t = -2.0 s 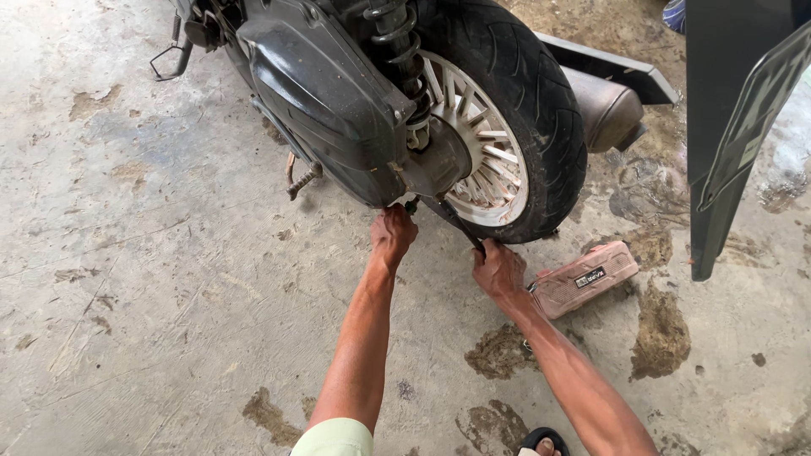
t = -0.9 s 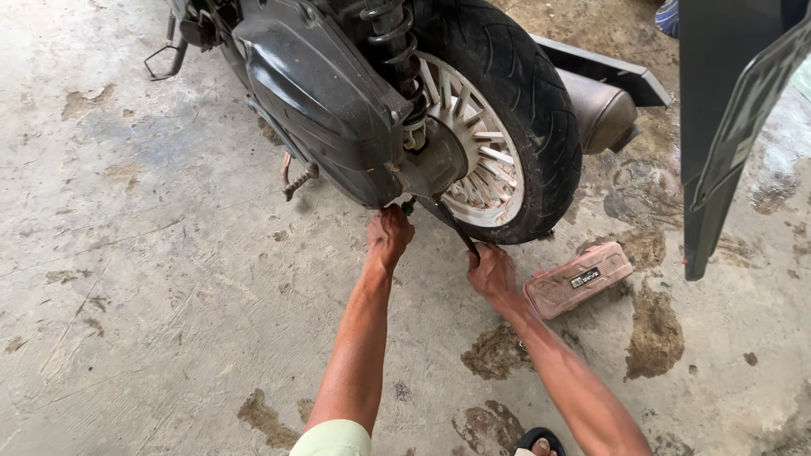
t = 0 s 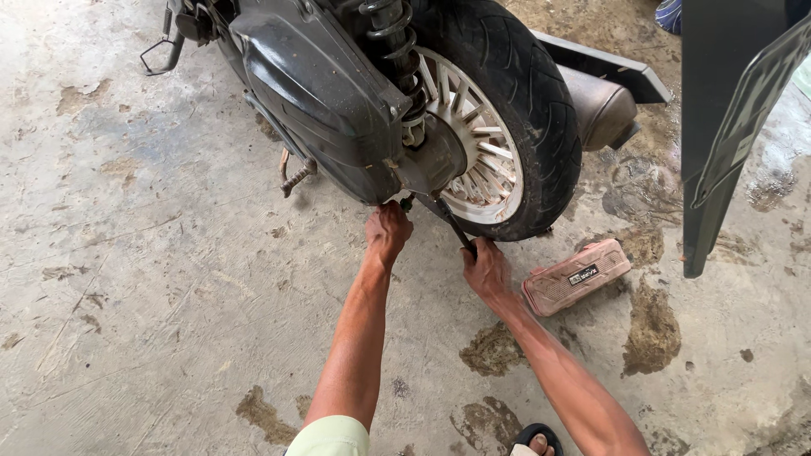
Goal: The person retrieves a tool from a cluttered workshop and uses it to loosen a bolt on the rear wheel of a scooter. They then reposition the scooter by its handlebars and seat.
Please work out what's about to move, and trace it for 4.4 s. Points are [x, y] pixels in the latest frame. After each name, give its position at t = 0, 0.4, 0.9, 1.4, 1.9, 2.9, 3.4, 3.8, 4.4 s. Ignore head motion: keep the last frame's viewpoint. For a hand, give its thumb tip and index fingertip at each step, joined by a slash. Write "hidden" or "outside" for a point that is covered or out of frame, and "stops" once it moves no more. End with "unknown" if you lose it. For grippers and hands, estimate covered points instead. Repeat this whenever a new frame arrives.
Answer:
black L-shaped socket wrench: [474, 251] [476, 251] [480, 254] [475, 260] [483, 257] [501, 270] [494, 255] [489, 258] [483, 260]
right hand: [463, 247]/[471, 249] [467, 246]/[475, 241] [470, 254]/[470, 247] [465, 258]/[470, 252] [473, 263]/[472, 260] [527, 275]/[528, 282] [528, 275]/[514, 278] [521, 274]/[505, 277] [513, 279]/[496, 282]

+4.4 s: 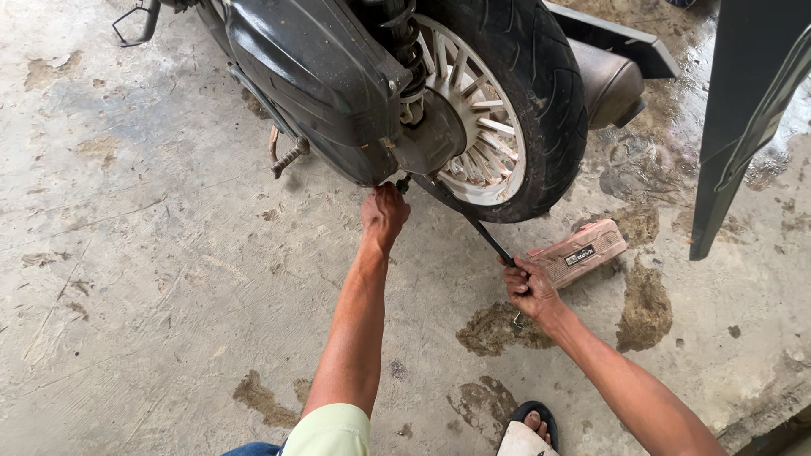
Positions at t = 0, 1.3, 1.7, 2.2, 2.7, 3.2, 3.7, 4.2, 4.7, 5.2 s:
black L-shaped socket wrench: [485, 234] [482, 235] [483, 236] [483, 234] [486, 236] [477, 235] [469, 237] [486, 230] [485, 230] [475, 227]
right hand: [516, 253]/[498, 257] [507, 253]/[495, 260] [511, 254]/[499, 260] [509, 252]/[498, 260] [504, 258]/[508, 256] [496, 262]/[502, 264] [490, 262]/[483, 269] [497, 243]/[505, 247] [494, 242]/[498, 238] [486, 237]/[478, 248]

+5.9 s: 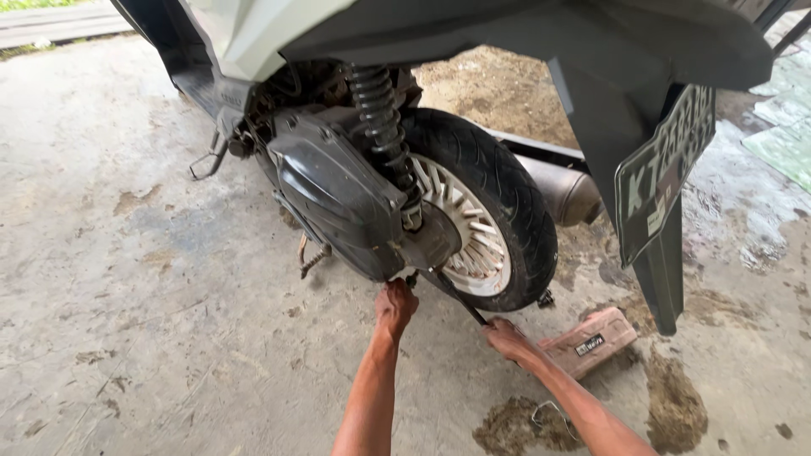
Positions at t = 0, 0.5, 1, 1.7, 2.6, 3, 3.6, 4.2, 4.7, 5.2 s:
right hand: [477, 330]/[486, 333] [484, 329]/[493, 328] [484, 320]/[490, 318] [480, 325]/[488, 325] [476, 319]/[481, 321] [474, 318]/[481, 311] [473, 319]/[484, 306] [477, 314]/[482, 298] [477, 310]/[486, 288] [477, 314]/[484, 302]

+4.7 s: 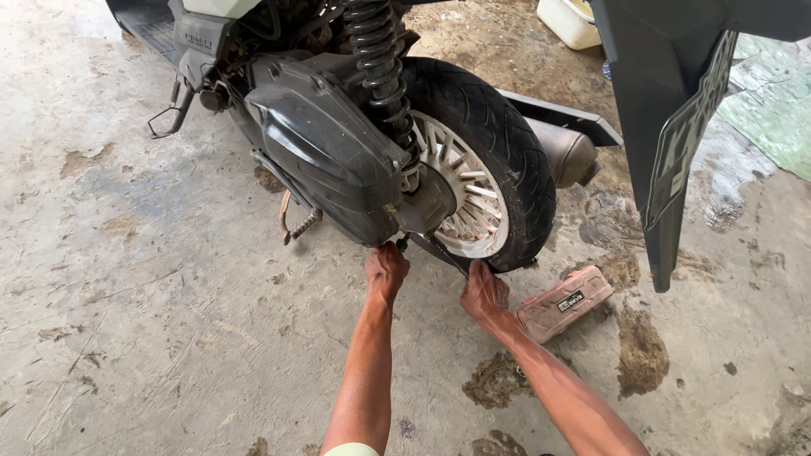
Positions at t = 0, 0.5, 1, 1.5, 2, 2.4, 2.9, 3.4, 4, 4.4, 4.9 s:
black L-shaped socket wrench: [470, 277] [470, 281] [470, 281] [470, 309] [455, 316] stops
right hand: [465, 274]/[474, 252] [465, 278]/[471, 266] [463, 281]/[472, 273] [456, 299]/[465, 312] [443, 228]/[431, 246] [431, 233]/[430, 237] [434, 230]/[428, 242] [430, 233]/[428, 246] [431, 234]/[429, 246] [440, 236]/[438, 237] [431, 236]/[434, 249]

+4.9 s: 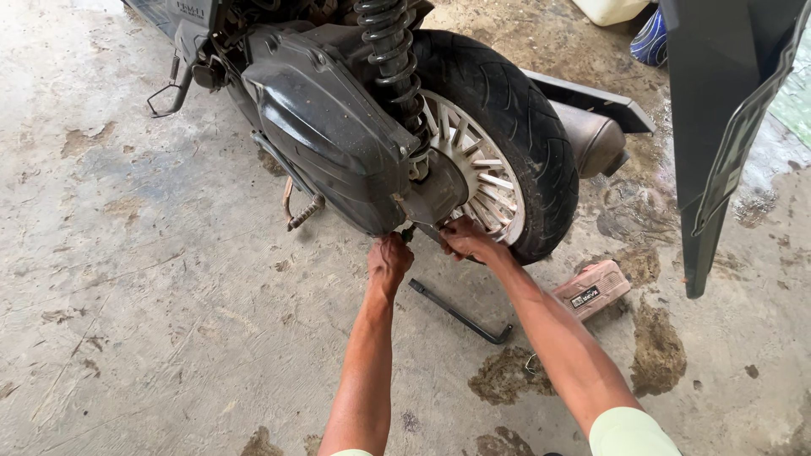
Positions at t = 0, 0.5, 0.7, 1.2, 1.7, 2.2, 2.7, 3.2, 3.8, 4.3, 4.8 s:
right hand: [436, 228]/[438, 242] [437, 231]/[440, 227] [438, 227]/[435, 238] [443, 227]/[441, 226] [435, 225]/[434, 236] [446, 227]/[442, 222] [438, 227]/[437, 237] [443, 235]/[444, 239] [450, 247]/[443, 238] [441, 225]/[439, 234] [449, 232]/[451, 234]

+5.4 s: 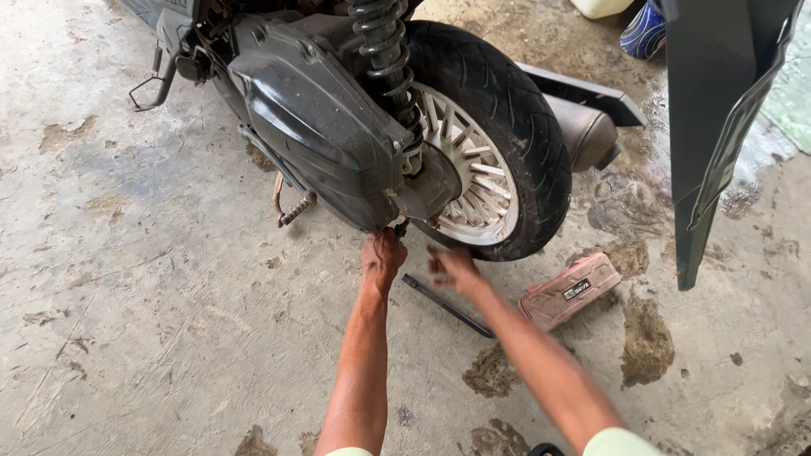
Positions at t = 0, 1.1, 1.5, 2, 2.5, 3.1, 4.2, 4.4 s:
right hand: [426, 249]/[435, 246] [514, 202]/[535, 183] [448, 232]/[436, 247] [440, 217]/[432, 234] [435, 221]/[432, 234] [433, 226]/[432, 238] [431, 223]/[429, 232] [434, 231]/[435, 237]

